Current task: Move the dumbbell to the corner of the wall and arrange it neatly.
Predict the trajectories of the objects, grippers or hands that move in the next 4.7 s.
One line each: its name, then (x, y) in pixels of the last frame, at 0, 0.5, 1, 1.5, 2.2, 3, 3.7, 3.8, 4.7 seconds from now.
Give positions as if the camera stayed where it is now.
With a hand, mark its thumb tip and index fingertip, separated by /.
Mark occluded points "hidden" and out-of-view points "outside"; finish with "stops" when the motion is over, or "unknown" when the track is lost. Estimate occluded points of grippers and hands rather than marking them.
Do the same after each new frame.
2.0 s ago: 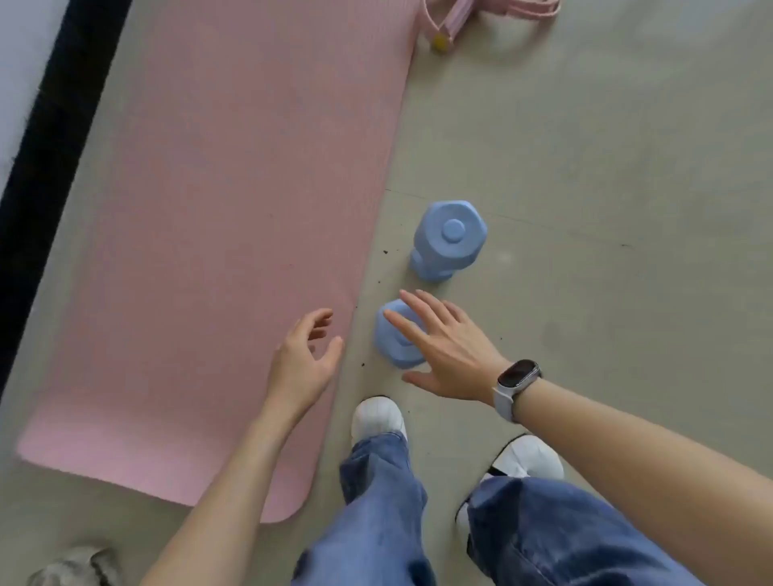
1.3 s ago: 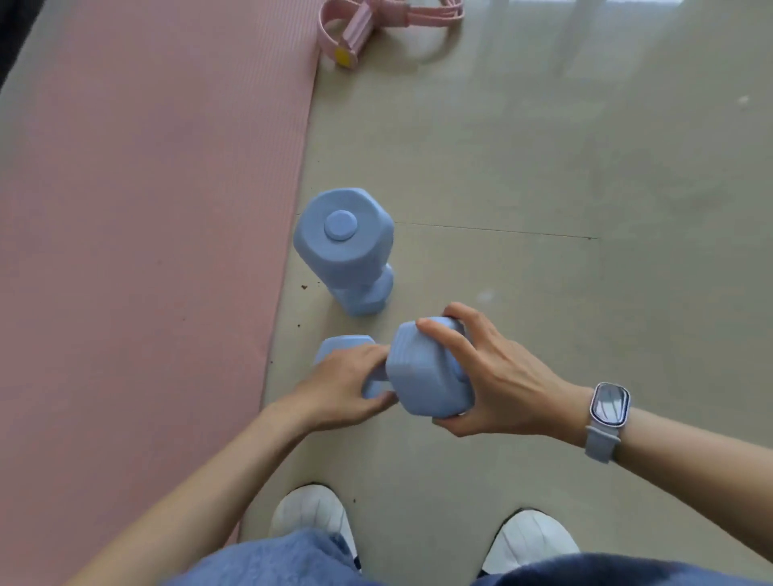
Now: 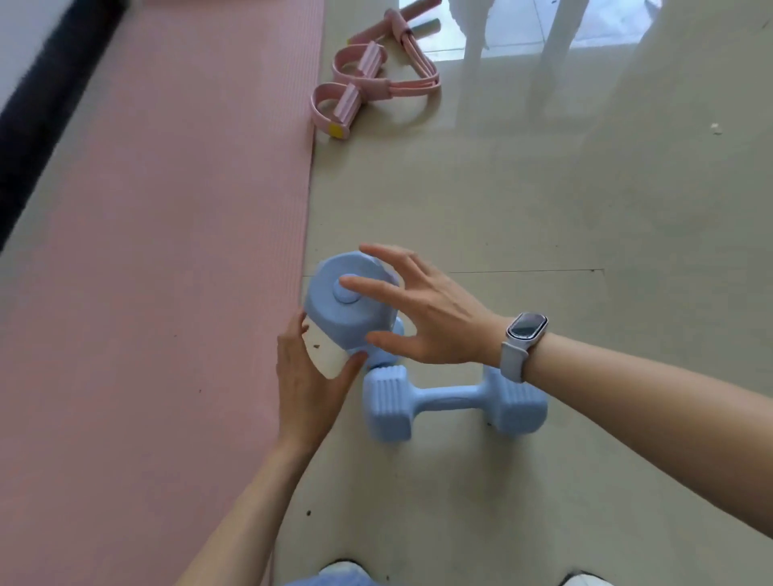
light blue dumbbell: (452, 399) (452, 399) (452, 399) (452, 399) (448, 402) (520, 403) outside outside hidden
light blue dumbbell: (360, 309) (423, 296) (457, 319) (430, 322) (426, 306) (374, 355) outside outside hidden
left hand: (369, 352)/(310, 311) (437, 326)/(402, 257) (419, 343)/(418, 318) (391, 349)/(390, 327) (451, 309)/(437, 290) (400, 334)/(386, 336) (322, 521)/(300, 549) outside unknown
right hand: (369, 329)/(350, 275) (428, 331)/(422, 235) (516, 355)/(509, 283) (489, 351)/(479, 289) (458, 446)/(450, 422) (485, 395)/(504, 391) outside outside unknown

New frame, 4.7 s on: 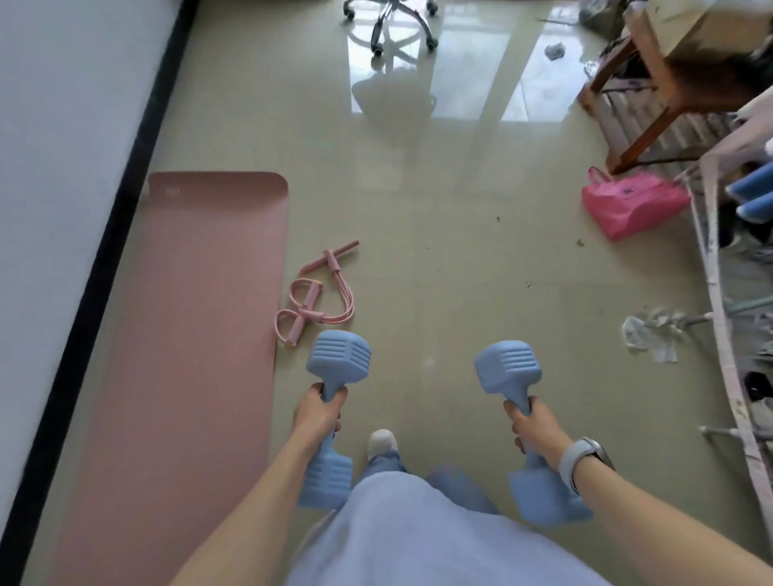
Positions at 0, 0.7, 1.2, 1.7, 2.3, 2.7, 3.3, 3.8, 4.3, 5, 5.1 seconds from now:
light blue dumbbell: (528, 429) (540, 131) (469, 1) outside outside outside outside (245, 0) (246, 3) outside outside
light blue dumbbell: (331, 420) (375, 164) (337, 60) outside outside outside outside (209, 16) stops
left hand: (342, 388)/(336, 399) (392, 117)/(386, 133) (341, 23)/(340, 27) outside outside outside outside outside/(208, 1) (210, 4)/(210, 11) stops
right hand: (508, 404)/(517, 415) (526, 121)/(532, 120) (455, 3)/outside outside outside outside outside outside/(242, 3) (239, 0)/(245, 5) outside outside

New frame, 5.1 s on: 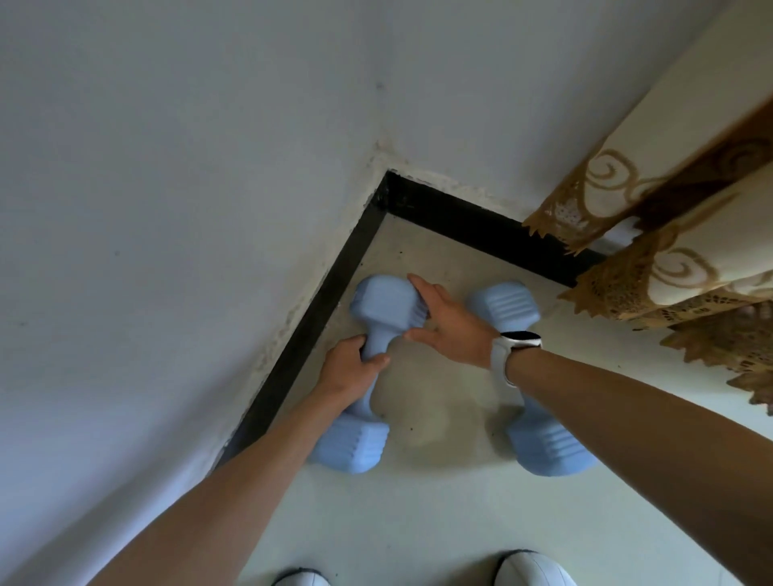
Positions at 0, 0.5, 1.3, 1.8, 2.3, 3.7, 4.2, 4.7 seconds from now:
light blue dumbbell: (527, 383) (527, 383) (527, 383) (527, 383) (527, 383) (472, 406) (485, 404) (503, 310)
light blue dumbbell: (368, 372) (393, 305) (377, 335) (403, 244) (402, 217) stops
left hand: (386, 352)/(381, 354) (427, 295)/(410, 254) (372, 276)/(374, 269) (391, 214)/(386, 184) (398, 186)/(362, 167) (418, 336)/(411, 331) (448, 337)/(439, 315) (527, 319)/(496, 245)
right hand: (403, 330)/(410, 272) (423, 281)/(427, 218) (410, 272)/(410, 245) (421, 204)/(435, 174) (436, 187)/(445, 159) (438, 303)/(443, 344) (468, 296)/(469, 320) (536, 285)/(544, 270)

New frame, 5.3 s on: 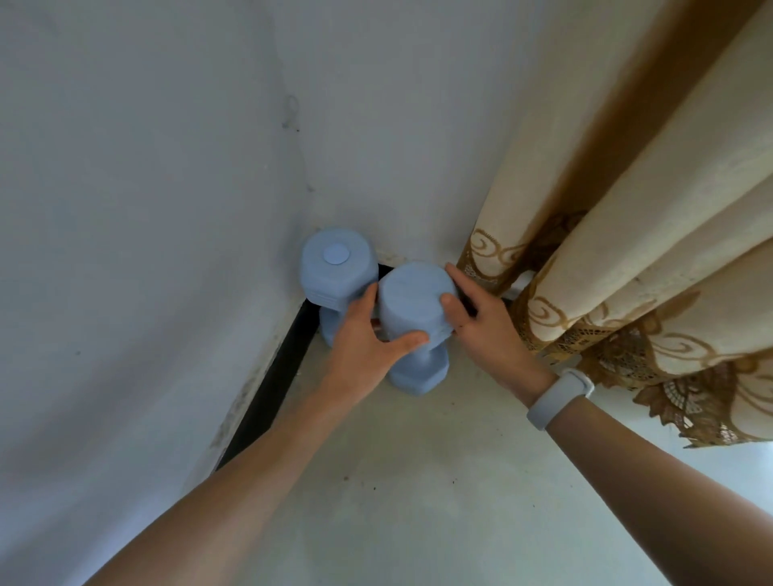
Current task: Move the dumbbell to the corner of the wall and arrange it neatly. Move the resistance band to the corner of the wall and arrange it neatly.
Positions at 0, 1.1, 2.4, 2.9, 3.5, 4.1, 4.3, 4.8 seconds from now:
left hand: (429, 333)/(392, 279) (365, 351)/(351, 283) unknown
right hand: (440, 288)/(446, 256) (576, 334)/(540, 276) unknown

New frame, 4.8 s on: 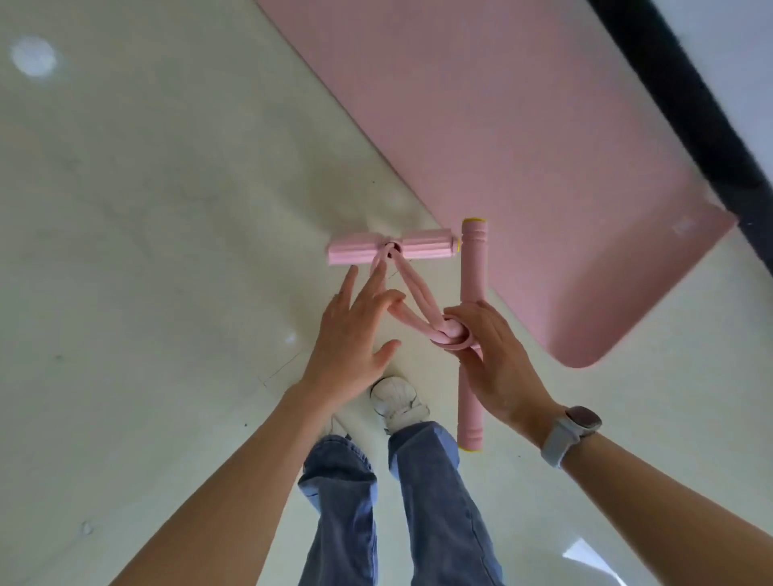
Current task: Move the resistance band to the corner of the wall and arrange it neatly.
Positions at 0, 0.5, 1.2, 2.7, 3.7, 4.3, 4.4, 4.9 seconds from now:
pink pedal resistance band: (429, 302) (756, 451) hidden hidden outside outside outside outside
left hand: (399, 341)/(399, 290) (740, 551)/(639, 467) unknown
right hand: (447, 337)/(442, 316) outside unknown

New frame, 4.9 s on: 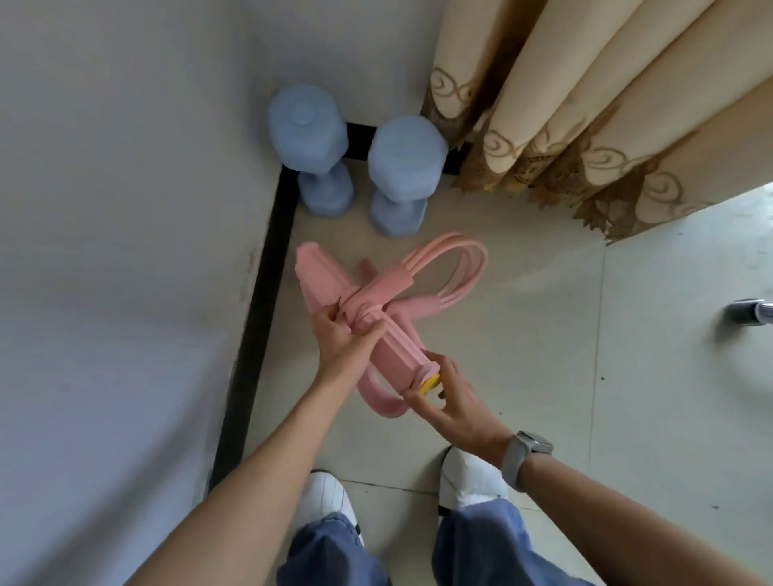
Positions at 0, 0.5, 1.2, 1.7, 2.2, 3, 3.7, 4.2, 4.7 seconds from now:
pink pedal resistance band: (384, 314) (385, 316) (386, 323) (370, 326) (359, 274) (345, 296) (355, 298) (344, 299) (355, 271)
left hand: (383, 324)/(352, 305) (386, 332)/(363, 296) (380, 349)/(359, 301) (316, 295)/(321, 285) (346, 286)/(332, 237) (338, 327)/(312, 283) (310, 324)/(310, 309) (321, 312)/(306, 291) (349, 348)/(313, 273)
right hand: (402, 389)/(415, 352) (437, 334)/(425, 305) (413, 377)/(408, 311) (398, 335)/(379, 277) (377, 276)/(370, 276) (383, 297)/(366, 264) (392, 295)/(377, 271) (374, 309)/(372, 271) (635, 358)/(597, 288)

